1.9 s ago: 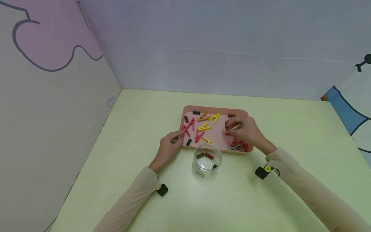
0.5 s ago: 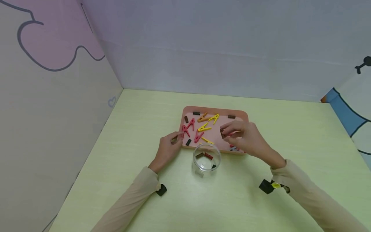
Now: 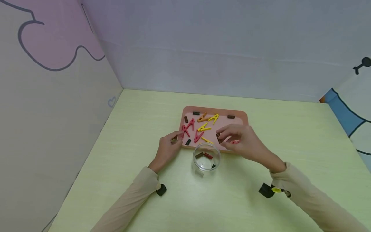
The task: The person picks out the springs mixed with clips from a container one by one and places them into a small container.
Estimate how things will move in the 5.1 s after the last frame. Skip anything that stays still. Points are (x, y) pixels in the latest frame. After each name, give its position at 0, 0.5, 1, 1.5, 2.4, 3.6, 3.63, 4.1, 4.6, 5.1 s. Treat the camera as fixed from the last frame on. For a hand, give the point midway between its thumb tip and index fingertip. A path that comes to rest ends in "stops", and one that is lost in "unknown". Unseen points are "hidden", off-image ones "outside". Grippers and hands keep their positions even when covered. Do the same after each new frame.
small dark brown spring: (219, 138) (216, 144) (213, 150) (212, 154) (199, 159) stops
right hand: (219, 142) (216, 149) (212, 154) (211, 156) (211, 150) (221, 128) (221, 127) (225, 121) (227, 119) (228, 118)

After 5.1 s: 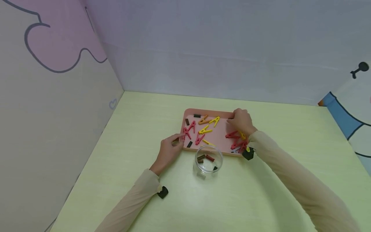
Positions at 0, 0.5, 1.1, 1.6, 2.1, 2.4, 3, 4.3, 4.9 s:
small brown spring: (231, 119) hidden hidden hidden (234, 120) (234, 121) (232, 125) (230, 133) (228, 136)
right hand: (229, 120) (230, 119) (230, 118) (229, 121) (231, 122) (232, 123) (231, 127) (229, 135) (227, 139)

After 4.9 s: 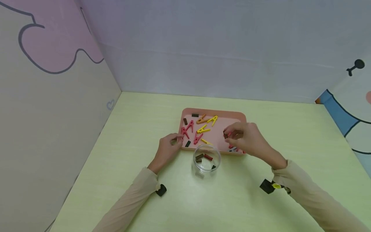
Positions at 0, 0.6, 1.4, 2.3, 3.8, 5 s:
small brown spring: (225, 135) (224, 138) (220, 144) (216, 150) (211, 161) (211, 161)
right hand: (225, 139) (223, 142) (219, 147) (214, 154) (215, 151) (208, 137)

